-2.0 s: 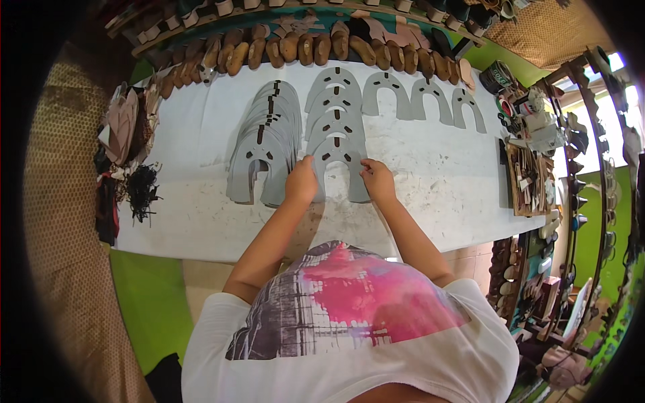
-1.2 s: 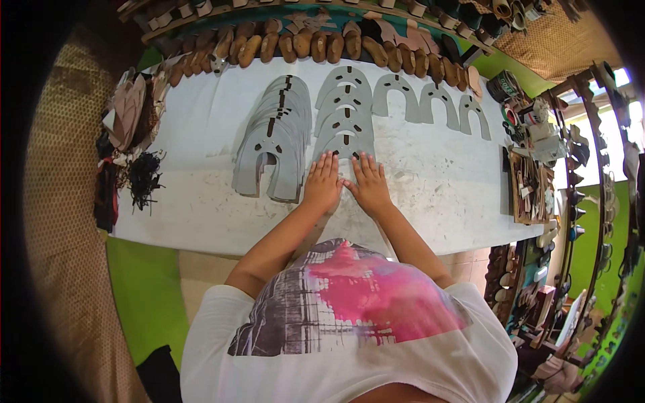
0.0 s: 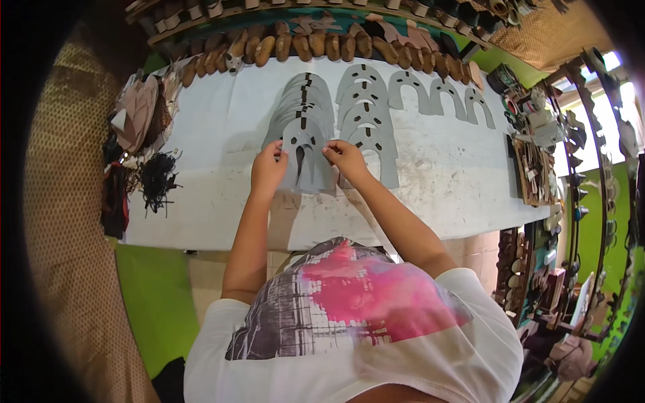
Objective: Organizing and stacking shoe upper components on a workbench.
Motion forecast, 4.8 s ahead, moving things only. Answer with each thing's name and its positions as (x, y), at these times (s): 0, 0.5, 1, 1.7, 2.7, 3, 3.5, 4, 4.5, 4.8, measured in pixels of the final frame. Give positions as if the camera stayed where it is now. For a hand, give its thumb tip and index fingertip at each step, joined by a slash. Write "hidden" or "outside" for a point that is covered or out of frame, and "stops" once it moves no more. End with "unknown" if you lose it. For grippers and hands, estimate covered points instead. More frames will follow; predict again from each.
gray U-shaped shoe upper: (303, 139) (368, 173) stops
gray U-shaped shoe upper: hidden (291, 140) (291, 140) (291, 140) (296, 136) (358, 143) (424, 153) (428, 143) (408, 100) (403, 103)
left hand: (285, 153)/(281, 146) (354, 189)/(352, 182) (344, 187)/(338, 172) (355, 193)/(350, 171) (274, 147)/(269, 140) (329, 152)/(326, 146) (411, 165)/(405, 157) (413, 153)/(407, 146) (387, 103)/(383, 98) (380, 107)/(376, 102)
right hand: (323, 151)/(326, 147) (391, 183)/(390, 181) (386, 182)/(389, 172) (367, 187)/(376, 166) (319, 146)/(323, 141) (382, 152)/(378, 152) (443, 155)/(438, 154) (446, 150)/(441, 149) (423, 113)/(420, 107) (420, 114)/(418, 109)

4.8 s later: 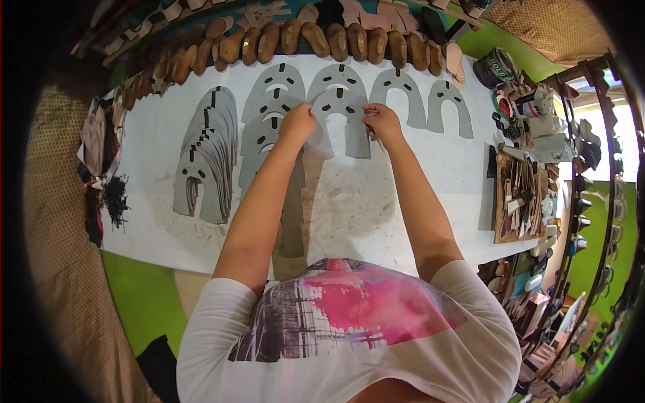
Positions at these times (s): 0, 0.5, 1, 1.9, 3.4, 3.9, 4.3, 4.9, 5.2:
gray U-shaped shoe upper: (192, 171) (192, 171) (192, 171) (194, 171) (335, 139) stops
left hand: (310, 113)/(309, 106) (314, 118)/(309, 110) (315, 137)/(313, 123) (193, 178)/(184, 168) (311, 146)/(309, 134) (317, 164)/(313, 146) (328, 174)/(322, 149) (196, 177)/(184, 166) (193, 183)/(184, 172)
right hand: (363, 119)/(364, 110) (364, 123)/(366, 111) (349, 143)/(355, 124) (230, 201)/(228, 185) (364, 160)/(360, 141) (349, 167)/(356, 150) (334, 177)/(346, 151) (239, 202)/(241, 180) (221, 201)/(226, 175)

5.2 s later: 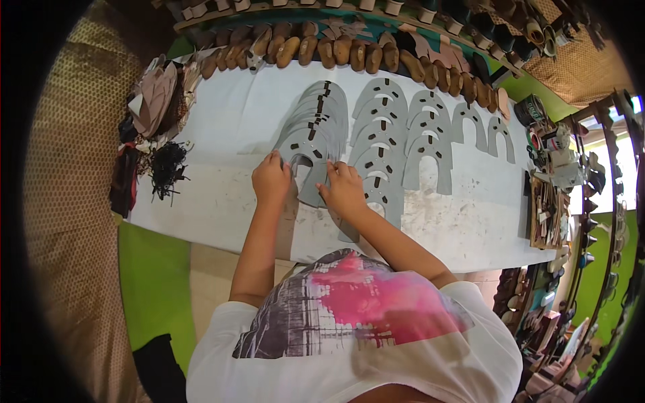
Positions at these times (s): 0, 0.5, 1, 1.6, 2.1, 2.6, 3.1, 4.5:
gray U-shaped shoe upper: (305, 149) (311, 147) (417, 182) (426, 177) stops
left hand: (286, 164)/(276, 152) (286, 154)/(284, 148) (391, 189)/(390, 184) (403, 183)/(399, 175) (410, 195)/(413, 175) (301, 164)/(284, 149) (281, 161)/(274, 150) (278, 169)/(276, 162)
right hand: (320, 186)/(330, 163) (332, 164)/(334, 157) (432, 194)/(430, 189) (437, 190)/(441, 177) (416, 197)/(430, 174) (340, 187)/(346, 165) (319, 180)/(330, 161) (318, 165)/(322, 157)

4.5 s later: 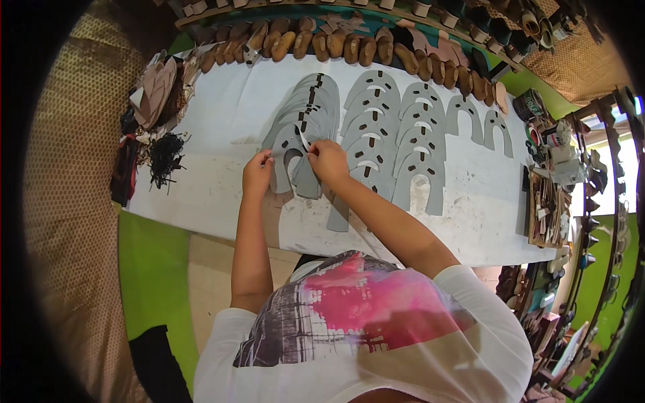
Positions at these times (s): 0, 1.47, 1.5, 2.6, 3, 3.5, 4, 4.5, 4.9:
gray U-shaped shoe upper: (292, 144) (418, 198) stops
gray U-shaped shoe upper: hidden (297, 141) (297, 141) (297, 141) (297, 141) (299, 146) (389, 160) (468, 144) (462, 127)
left hand: (271, 158)/(270, 152) (392, 206)/(390, 192) (391, 206)/(389, 192) (286, 154)/(269, 141) (280, 154)/(271, 146) (287, 157)/(286, 149) (366, 168)/(364, 164) (444, 144)/(438, 142) (441, 127)/(435, 124)
right hand: (310, 154)/(314, 147) (428, 213)/(435, 197) (428, 212)/(435, 196) (336, 175)/(344, 152) (310, 174)/(321, 151) (313, 163)/(328, 141) (404, 171)/(404, 167) (477, 157)/(474, 150) (469, 138)/(469, 130)

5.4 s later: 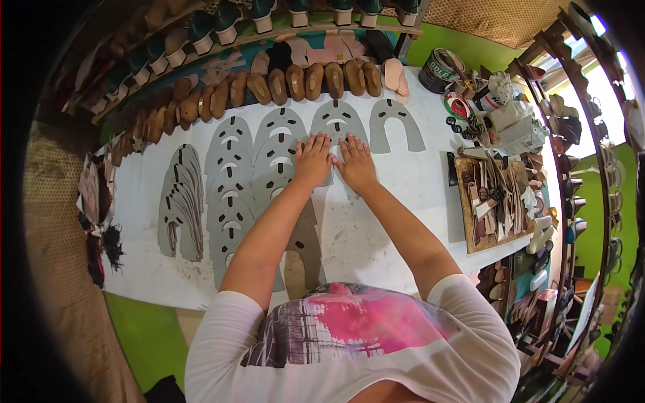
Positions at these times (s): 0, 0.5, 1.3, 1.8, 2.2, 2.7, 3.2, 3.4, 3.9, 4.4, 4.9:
gray U-shaped shoe upper: (171, 222) (171, 222) (172, 219) (174, 216) (176, 218) (179, 218) (203, 228) (251, 229) (346, 201) (339, 178) (339, 170)
left hand: (330, 156)/(328, 136) (278, 192)/(265, 171) (175, 224)/(166, 215) (172, 222)/(169, 217) (175, 223)/(173, 216) (176, 228)/(176, 219) (198, 232)/(204, 229) (241, 228)/(246, 228) (330, 200)/(332, 197) (315, 184)/(311, 176) (314, 187)/(307, 179)
right hand: (335, 159)/(343, 141) (328, 186)/(340, 164) (203, 238)/(203, 220) (203, 228)/(208, 215) (195, 221)/(200, 214) (198, 217)/(201, 205) (224, 219)/(227, 211) (271, 227)/(276, 213) (362, 207)/(361, 203) (363, 188)/(366, 176) (370, 190)/(372, 174)

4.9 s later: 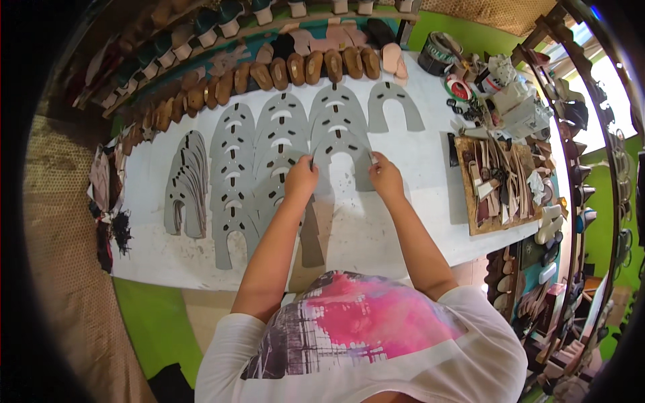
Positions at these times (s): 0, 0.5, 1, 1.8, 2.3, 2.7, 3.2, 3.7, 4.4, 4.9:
gray U-shaped shoe upper: (177, 193) (177, 193) (177, 193) (179, 191) (180, 193) (184, 190) (305, 191) (347, 176) stops
left hand: (316, 166)/(309, 158) (328, 169)/(322, 155) (334, 175)/(330, 153) (181, 209)/(173, 204) (178, 205)/(177, 202) (180, 204)/(182, 198) (295, 207)/(298, 196) (322, 196)/(320, 185) (339, 205)/(336, 185) (299, 197)/(293, 178)
right hand: (371, 169)/(373, 153) (352, 171)/(359, 152) (343, 173)/(353, 151) (206, 217)/(207, 196) (201, 209)/(209, 193) (206, 196)/(210, 197) (334, 202)/(330, 177) (375, 190)/(368, 177) (344, 205)/(349, 181) (339, 189)/(347, 168)

